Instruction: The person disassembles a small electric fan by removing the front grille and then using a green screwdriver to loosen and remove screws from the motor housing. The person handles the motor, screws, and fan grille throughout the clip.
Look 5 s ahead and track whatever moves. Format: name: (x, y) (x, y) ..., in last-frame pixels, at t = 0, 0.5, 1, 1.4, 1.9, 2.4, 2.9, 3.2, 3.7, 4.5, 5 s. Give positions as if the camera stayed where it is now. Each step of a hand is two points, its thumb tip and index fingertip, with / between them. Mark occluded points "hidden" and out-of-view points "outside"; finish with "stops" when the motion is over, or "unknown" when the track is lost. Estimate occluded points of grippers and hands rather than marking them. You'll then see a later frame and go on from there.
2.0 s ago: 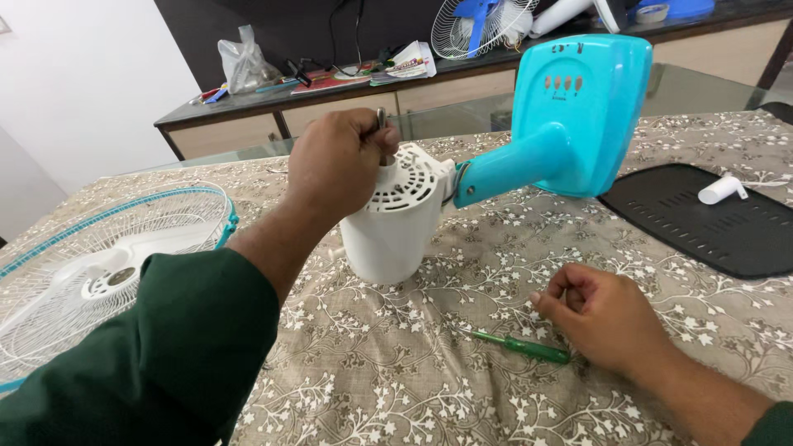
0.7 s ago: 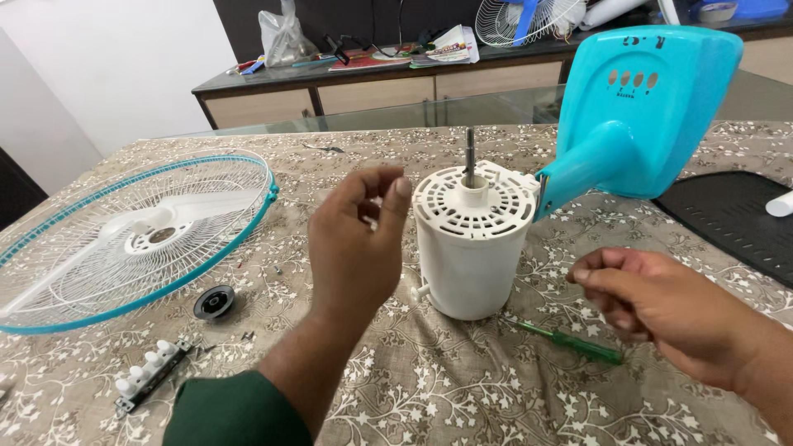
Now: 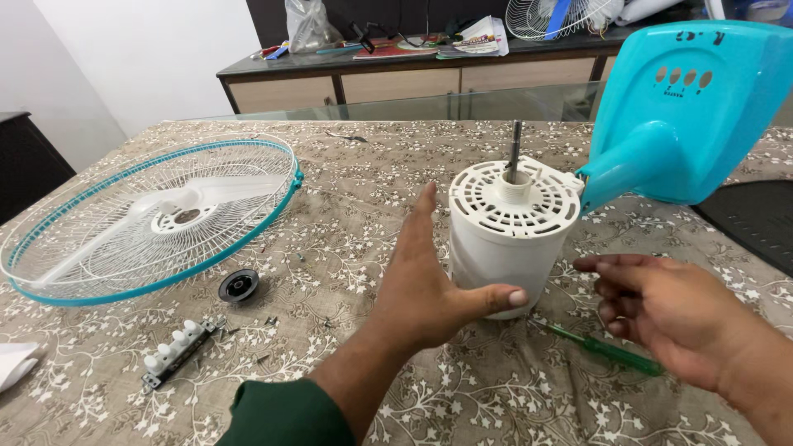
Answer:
fan body with white motor and teal base: (520, 217) (520, 216) (483, 217) (479, 221) (475, 221) (472, 223) (478, 226) (489, 228) (490, 231) (513, 236) (512, 235)
left hand: (518, 298)/(419, 192) (522, 290)/(466, 166) (508, 282)/(424, 175) (519, 286)/(399, 202) (454, 242)/(388, 195) (442, 183)/(440, 168) (469, 172)/(486, 174) (493, 173)/(501, 185) (503, 167)/(499, 184) (536, 168)/(513, 181) (535, 164)/(507, 174)
right hand: (610, 261)/(584, 272) (616, 158)/(573, 199) (510, 121)/(479, 156) (470, 153)/(449, 181) (551, 240)/(553, 255) (611, 344)/(622, 337) (532, 261)/(551, 231) (479, 258)/(500, 225) (480, 271)/(499, 203) (495, 282)/(526, 212) (509, 283)/(525, 202)

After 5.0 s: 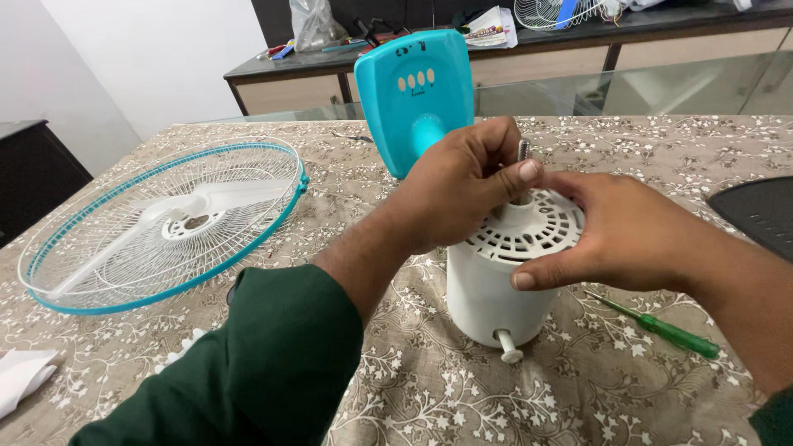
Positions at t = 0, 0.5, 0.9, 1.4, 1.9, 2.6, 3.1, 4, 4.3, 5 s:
left hand: (539, 162)/(510, 173) (529, 146)/(507, 163) (526, 156)/(514, 169) (515, 194)/(535, 191) (532, 175)/(535, 185) (531, 172)/(534, 188) (531, 171)/(532, 181) (534, 163)/(541, 178) (532, 164)/(536, 190) (543, 158)/(540, 189)
right hand: (515, 286)/(532, 200) (543, 270)/(535, 187) (529, 269)/(536, 199) (535, 272)/(539, 197) (533, 270)/(544, 201) (525, 272)/(541, 210) (519, 271)/(536, 210) (594, 172)/(591, 171) (578, 184)/(578, 189) (641, 157)/(623, 177)

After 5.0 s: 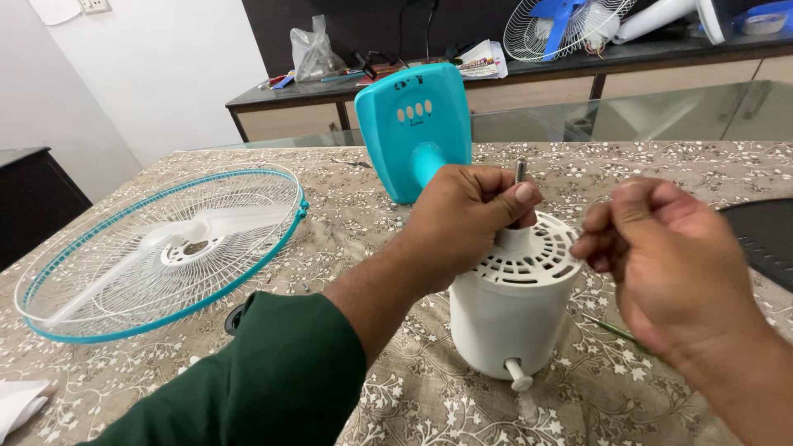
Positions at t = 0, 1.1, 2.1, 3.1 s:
left hand: (534, 189)/(532, 217) (545, 186)/(543, 207) (543, 182)/(544, 207) (542, 180)/(551, 199)
right hand: (626, 188)/(610, 206) (491, 286)/(574, 251) (619, 198)/(617, 198) (530, 253)/(532, 251)

